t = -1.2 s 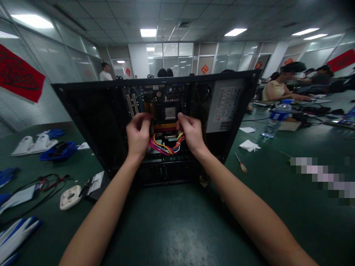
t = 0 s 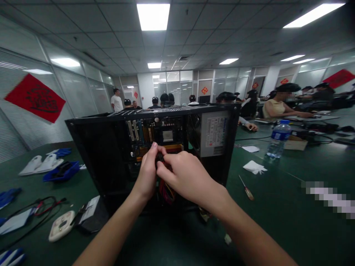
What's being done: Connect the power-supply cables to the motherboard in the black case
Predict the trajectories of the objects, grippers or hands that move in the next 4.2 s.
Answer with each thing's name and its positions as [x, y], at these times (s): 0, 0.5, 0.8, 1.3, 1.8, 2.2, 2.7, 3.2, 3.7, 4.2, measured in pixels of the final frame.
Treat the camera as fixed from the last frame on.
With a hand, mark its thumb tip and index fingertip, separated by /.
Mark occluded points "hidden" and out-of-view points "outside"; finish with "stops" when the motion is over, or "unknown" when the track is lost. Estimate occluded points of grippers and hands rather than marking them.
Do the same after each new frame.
multicoloured power cable bundle with black connector: [165, 191] [174, 163] [172, 165] [172, 165] [174, 165] [176, 163] [172, 162] [175, 162] [171, 161] [166, 163]
left hand: [157, 142]/[164, 157] [162, 146]/[165, 141] [164, 147]/[167, 141] [161, 145]/[167, 139] [164, 153]/[168, 138] [168, 155]/[168, 137] [163, 151]/[165, 139] [170, 157]/[167, 134] [167, 157]/[164, 133] [161, 155]/[164, 162]
right hand: [159, 163]/[163, 172] [176, 141]/[184, 160] [171, 143]/[172, 159] [166, 145]/[166, 158] [167, 146]/[166, 157] [172, 143]/[170, 153] [169, 143]/[172, 155] [170, 142]/[173, 153] [167, 143]/[171, 154] [168, 147]/[172, 156]

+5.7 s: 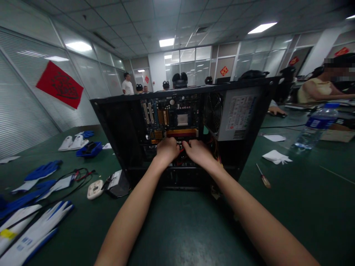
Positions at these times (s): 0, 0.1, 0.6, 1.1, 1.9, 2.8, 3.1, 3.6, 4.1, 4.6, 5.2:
left hand: [178, 146]/[175, 148] [178, 145]/[175, 147] [185, 148]/[181, 157] [182, 151]/[179, 156] [182, 150]/[178, 154] stops
right hand: [184, 142]/[186, 150] [184, 142]/[186, 150] [185, 139]/[186, 145] [193, 146]/[190, 148] stops

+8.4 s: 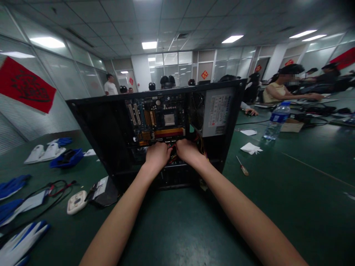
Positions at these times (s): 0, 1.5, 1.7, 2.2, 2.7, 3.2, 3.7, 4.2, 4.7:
left hand: [171, 149]/[166, 153] [169, 149]/[167, 149] [168, 149]/[168, 149] [169, 149]/[168, 149] [169, 149]/[168, 150] [170, 148]/[169, 152] [171, 150]/[170, 154] [172, 155]/[170, 160] [172, 151]/[171, 158]
right hand: [179, 147]/[179, 149] [173, 150]/[175, 152] [173, 150]/[174, 152] [173, 150]/[174, 152] [173, 150]/[173, 153] [173, 150]/[173, 152] [175, 153]/[173, 154] [175, 160]/[175, 160] [174, 161]/[174, 160]

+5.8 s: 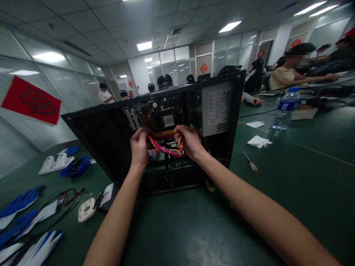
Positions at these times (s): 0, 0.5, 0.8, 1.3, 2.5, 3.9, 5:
multicoloured power cable bundle with black connector: [166, 150] [165, 168] [169, 165] [184, 144] [169, 151] [167, 145] [178, 145]
left hand: [146, 128]/[151, 137] [160, 133]/[152, 153] [170, 134]/[163, 158] [162, 133]/[167, 127] [162, 138]/[165, 131] [159, 129]/[162, 128] [176, 139]/[176, 146]
right hand: [175, 125]/[174, 135] [163, 153]/[164, 163] [170, 175]/[167, 176] [175, 127]/[187, 137] [167, 147]/[167, 149] [163, 138]/[162, 137] [171, 127]/[176, 134]

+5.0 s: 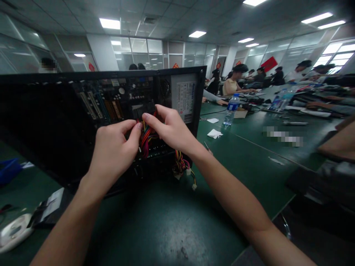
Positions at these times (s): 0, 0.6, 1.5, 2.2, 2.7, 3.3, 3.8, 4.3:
multicoloured power cable bundle with black connector: [147, 134] [146, 149] [143, 145] [146, 145] stops
left hand: [145, 128]/[145, 136] [141, 145]/[141, 152] [138, 142]/[138, 147] [145, 138]/[142, 146] [144, 144]/[142, 152] [144, 144]/[141, 151] stops
right hand: [139, 114]/[146, 124] [146, 137]/[151, 142] [144, 138]/[149, 142] [148, 131]/[149, 137] [152, 137]/[152, 141] [150, 142]/[150, 142] stops

